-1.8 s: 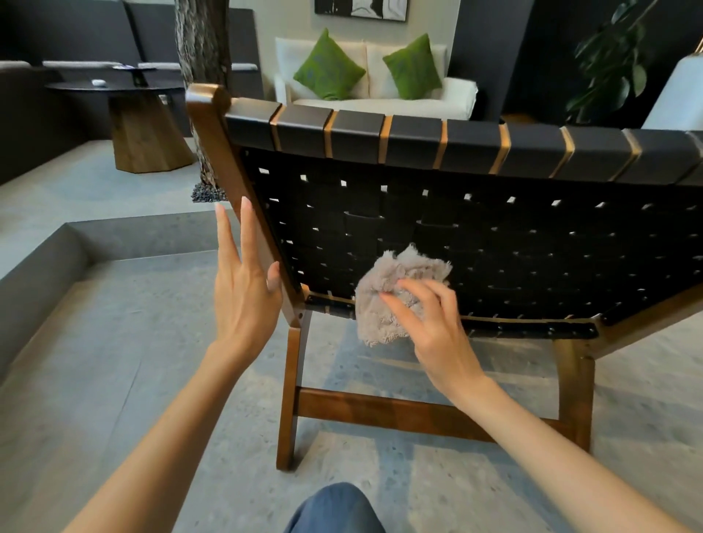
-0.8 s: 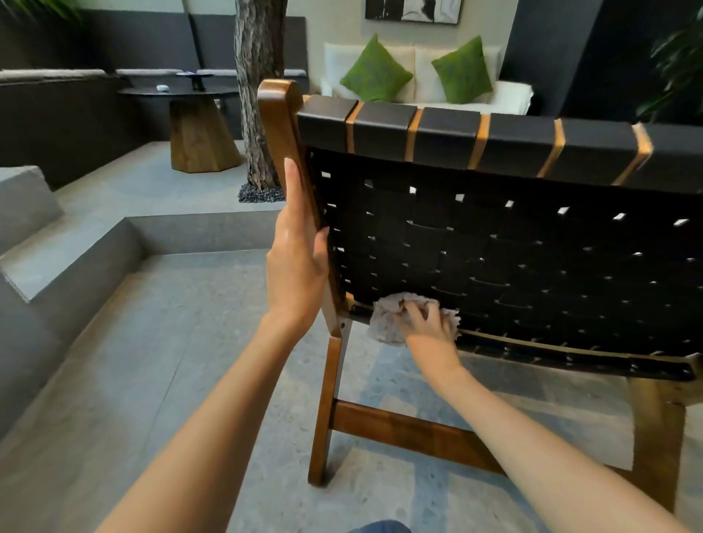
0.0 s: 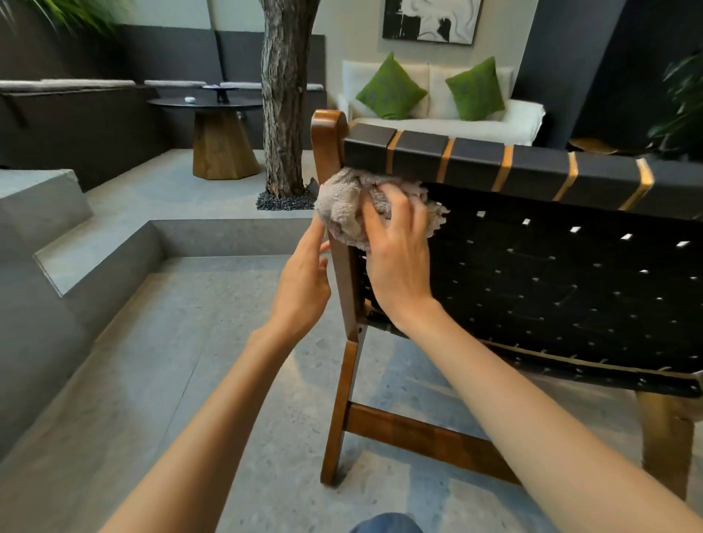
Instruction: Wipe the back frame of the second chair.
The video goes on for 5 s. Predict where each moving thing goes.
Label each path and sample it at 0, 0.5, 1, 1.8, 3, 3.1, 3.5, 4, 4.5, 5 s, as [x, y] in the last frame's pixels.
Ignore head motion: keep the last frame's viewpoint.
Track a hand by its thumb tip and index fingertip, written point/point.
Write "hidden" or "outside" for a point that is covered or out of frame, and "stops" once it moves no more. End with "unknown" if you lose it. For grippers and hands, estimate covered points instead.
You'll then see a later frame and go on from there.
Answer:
fluffy gray cleaning cloth: [371, 207] [380, 234] [386, 314] [470, 343] [698, 396] outside outside outside [695, 392] outside
left hand: [320, 263]/[329, 199] [328, 287]/[326, 218] [342, 302]/[338, 234] [417, 361]/[421, 322] [551, 383]/[575, 353] [550, 382]/[580, 356] [563, 390]/[589, 364] [560, 390]/[590, 365] [556, 392]/[586, 365] [558, 401]/[591, 369]
right hand: [376, 223]/[370, 190] [373, 256]/[373, 243] [387, 324]/[383, 310] [474, 363]/[457, 332] outside/[702, 389] outside outside outside [692, 414]/[700, 382] outside

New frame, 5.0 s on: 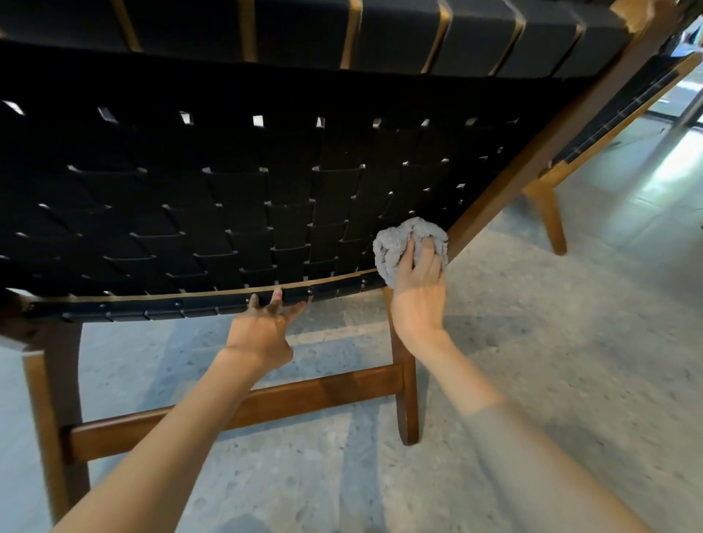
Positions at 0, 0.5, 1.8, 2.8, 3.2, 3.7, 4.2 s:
fluffy gray cleaning cloth: [409, 248] [380, 277] [86, 316] outside outside outside outside
left hand: [282, 333]/[310, 288] [271, 335]/[299, 290] outside outside outside outside unknown
right hand: [414, 298]/[416, 248] [373, 299]/[376, 265] [113, 341]/[57, 304] outside outside outside outside

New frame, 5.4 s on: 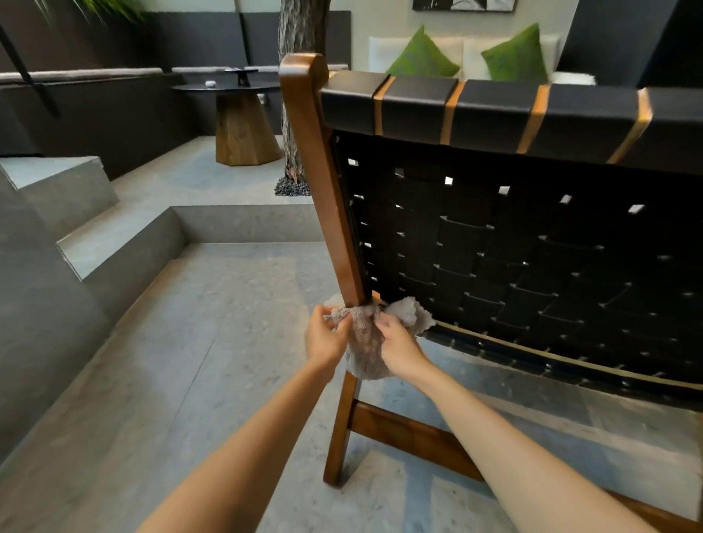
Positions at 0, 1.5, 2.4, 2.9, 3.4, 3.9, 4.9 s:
fluffy gray cleaning cloth: [371, 332] outside outside outside outside [517, 485] [427, 470]
left hand: [350, 315]/[340, 317] outside outside outside [629, 479]/[622, 452] [485, 450]/[492, 403] [394, 421]/[387, 412]

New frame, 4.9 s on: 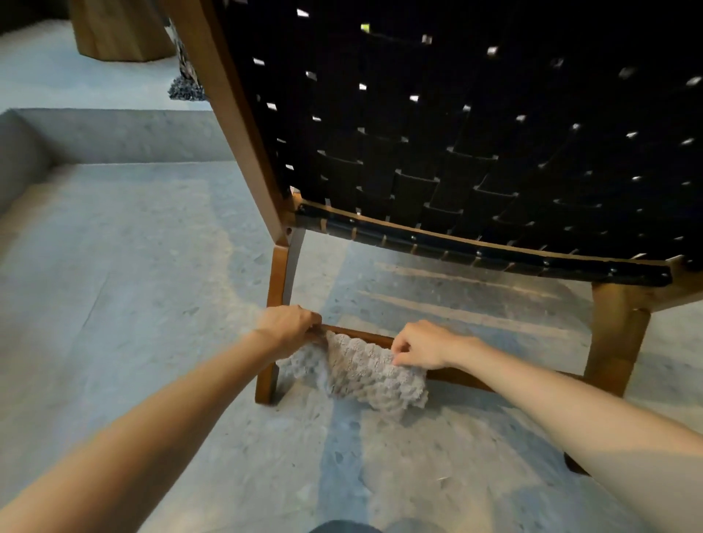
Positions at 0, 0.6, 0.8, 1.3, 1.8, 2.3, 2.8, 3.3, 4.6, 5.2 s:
fluffy gray cleaning cloth: [360, 371] [340, 343] [333, 340] [357, 345] [481, 369] [517, 378] [407, 356] [327, 339] [285, 240] outside
left hand: [325, 329]/[318, 323] [337, 352]/[327, 313] [313, 364]/[317, 315] [332, 359]/[336, 317] [466, 382]/[472, 342] [495, 396]/[511, 349] [385, 372]/[392, 327] [321, 349]/[311, 315] [210, 210]/[211, 198] outside
right hand: [391, 359]/[395, 365] [347, 349]/[354, 310] [340, 364]/[336, 311] [366, 367]/[363, 316] [497, 410]/[499, 351] [531, 423]/[538, 364] [414, 387]/[416, 326] [325, 380]/[331, 313] [323, 215]/[315, 202] outside

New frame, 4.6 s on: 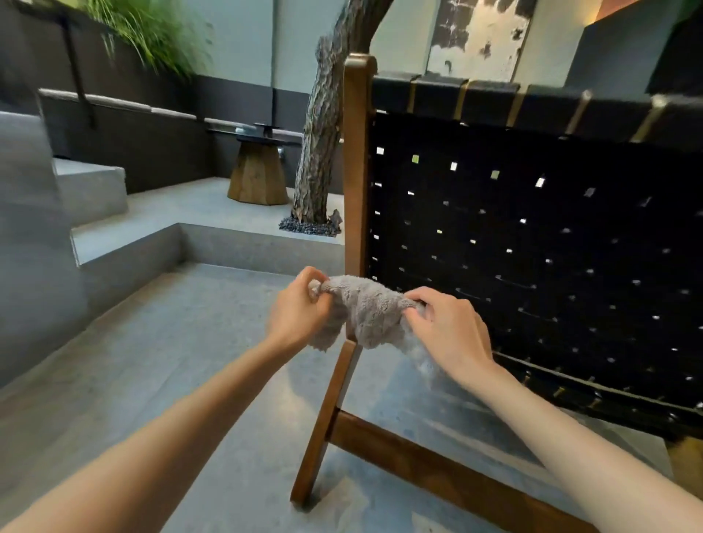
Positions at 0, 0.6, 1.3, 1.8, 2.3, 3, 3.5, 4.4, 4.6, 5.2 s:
fluffy gray cleaning cloth: [373, 315] [358, 180] [366, 304] [360, 332] [353, 346] [346, 360] [332, 406] [316, 459] [314, 465] [345, 390]
left hand: [329, 288]/[330, 281] [353, 173]/[338, 155] [347, 306]/[344, 291] [344, 329]/[339, 318] [348, 342]/[344, 325] [344, 356]/[349, 341] [325, 402]/[328, 401] [304, 465]/[302, 471] [301, 472]/[298, 477] [339, 386]/[336, 369]
right hand: [405, 300]/[399, 293] [375, 183]/[375, 174] [364, 312]/[358, 308] [364, 338]/[364, 336] [354, 344]/[367, 331] [344, 359]/[348, 361] [339, 403]/[342, 393] [313, 467]/[326, 437] [312, 485]/[324, 448] [355, 398]/[357, 395]

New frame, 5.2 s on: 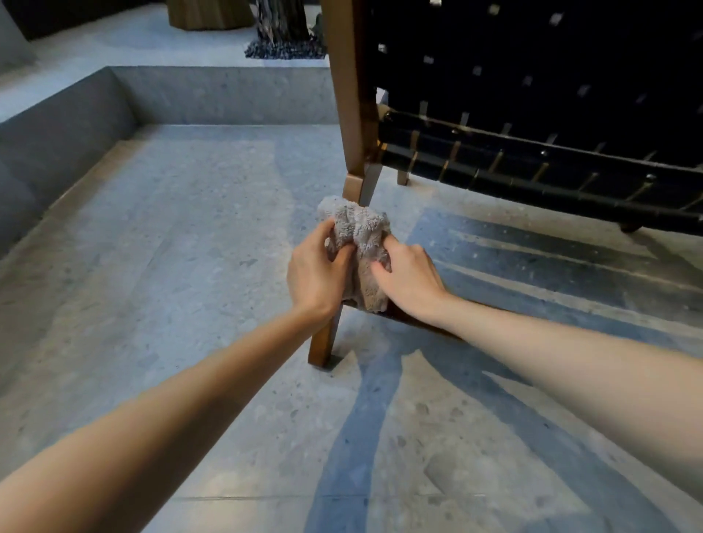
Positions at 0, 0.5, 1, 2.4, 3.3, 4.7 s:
fluffy gray cleaning cloth: [358, 245] [670, 277] outside hidden outside outside
left hand: [349, 240]/[342, 218] [663, 256]/[647, 250] outside unknown
right hand: [372, 254]/[375, 250] [670, 281]/[702, 227] outside unknown

